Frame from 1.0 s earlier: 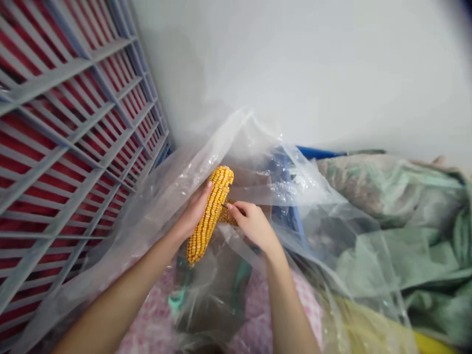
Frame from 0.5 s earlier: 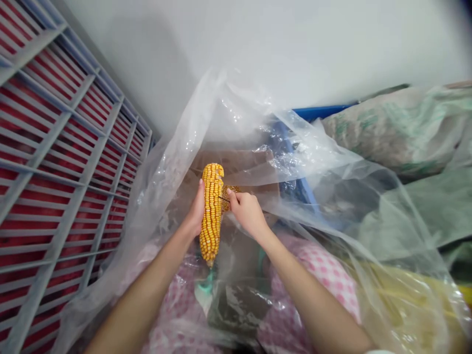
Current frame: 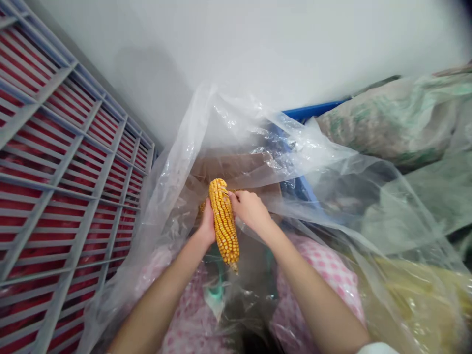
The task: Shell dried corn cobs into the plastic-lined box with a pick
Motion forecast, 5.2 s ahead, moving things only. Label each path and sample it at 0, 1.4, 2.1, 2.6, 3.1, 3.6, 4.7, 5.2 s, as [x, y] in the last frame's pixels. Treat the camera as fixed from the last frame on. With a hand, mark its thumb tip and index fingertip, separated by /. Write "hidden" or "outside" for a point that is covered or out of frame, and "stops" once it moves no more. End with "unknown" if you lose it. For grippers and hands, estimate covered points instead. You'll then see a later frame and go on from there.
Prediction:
dried yellow corn cob: [223, 222] [220, 214] [218, 208] [214, 205] [210, 202] [221, 202] [217, 200] [215, 199]
left hand: [211, 198]/[231, 199] [216, 192]/[220, 199] [215, 191]/[221, 192] unknown
right hand: [229, 194]/[231, 206] [234, 198]/[238, 211] [231, 201]/[235, 209] [222, 197]/[225, 206] [232, 196]/[240, 207] [235, 195]/[243, 208] [229, 199]/[232, 204] [229, 203]/[230, 207]

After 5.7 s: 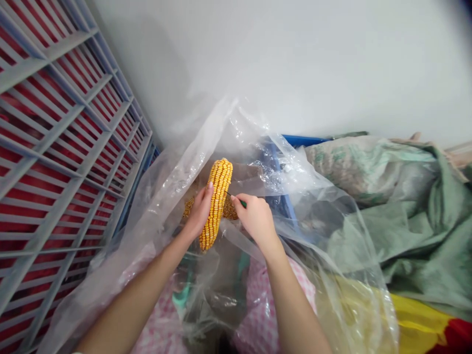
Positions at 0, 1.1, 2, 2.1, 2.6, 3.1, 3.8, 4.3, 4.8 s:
dried yellow corn cob: hidden [214, 205] [217, 209] [218, 209] [217, 211] [216, 212] [215, 210] [213, 215] [212, 218]
green-handled metal pick: [235, 199] [263, 240] [239, 199] [239, 200] [235, 201] [231, 200] [227, 200] stops
right hand: [235, 198]/[234, 205] [260, 239]/[247, 247] [241, 198]/[236, 210] [242, 199]/[238, 211] [238, 201]/[238, 210] [233, 201]/[233, 209] [228, 201]/[228, 208] stops

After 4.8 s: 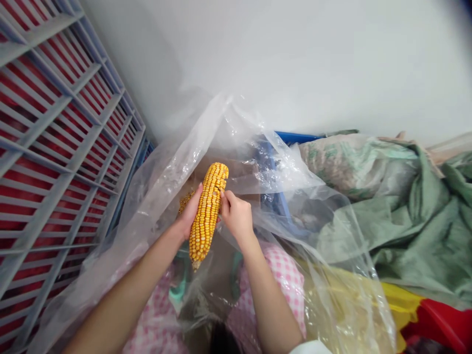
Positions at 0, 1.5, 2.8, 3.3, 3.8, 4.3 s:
dried yellow corn cob: [208, 213] [208, 209] [211, 196] [207, 200] [213, 203] [212, 205]
left hand: [204, 186]/[220, 200] [209, 187]/[216, 193] [203, 185]/[211, 183] [201, 184]/[214, 184] [197, 181]/[219, 184] [201, 188]/[212, 187]
right hand: [223, 196]/[221, 202] [231, 194]/[234, 204] [220, 202]/[219, 204] [224, 199]/[222, 205] [232, 197]/[228, 204] [231, 197]/[227, 205]

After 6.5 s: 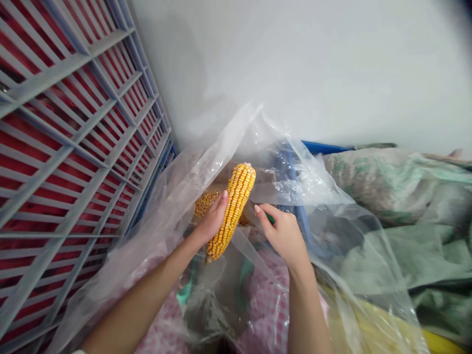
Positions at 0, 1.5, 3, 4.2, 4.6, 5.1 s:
dried yellow corn cob: [232, 210] [226, 213] hidden [236, 199] [233, 204] [230, 215]
green-handled metal pick: [260, 209] [249, 203] [251, 206] [248, 210] [253, 209] [254, 210]
right hand: [258, 209]/[255, 217] [252, 201]/[249, 215] [251, 209]/[249, 224] [249, 215]/[250, 224] [253, 210]/[251, 220] [254, 210]/[252, 225]

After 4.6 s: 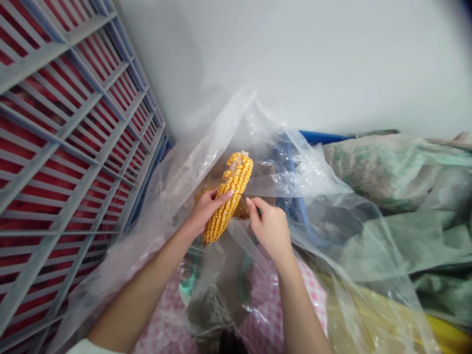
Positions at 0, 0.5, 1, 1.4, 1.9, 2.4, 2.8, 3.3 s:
dried yellow corn cob: [229, 197] [226, 208] [223, 210] [219, 213] [225, 206] [228, 206] [230, 210] [225, 215]
green-handled metal pick: [249, 201] [250, 202] [238, 197] [250, 194] [239, 202] [254, 201] [253, 206] [239, 198]
left hand: [231, 193]/[231, 189] [237, 200]/[235, 199] [232, 192]/[235, 194] [222, 186]/[230, 199] [231, 192]/[229, 197] [229, 188]/[234, 197] [238, 196]/[236, 201] [228, 191]/[236, 200]
right hand: [249, 202]/[247, 213] [250, 202]/[248, 217] [239, 202]/[236, 209] [253, 194]/[249, 209] [240, 212]/[238, 214] [255, 199]/[253, 213] [256, 207]/[256, 216] [241, 203]/[238, 211]

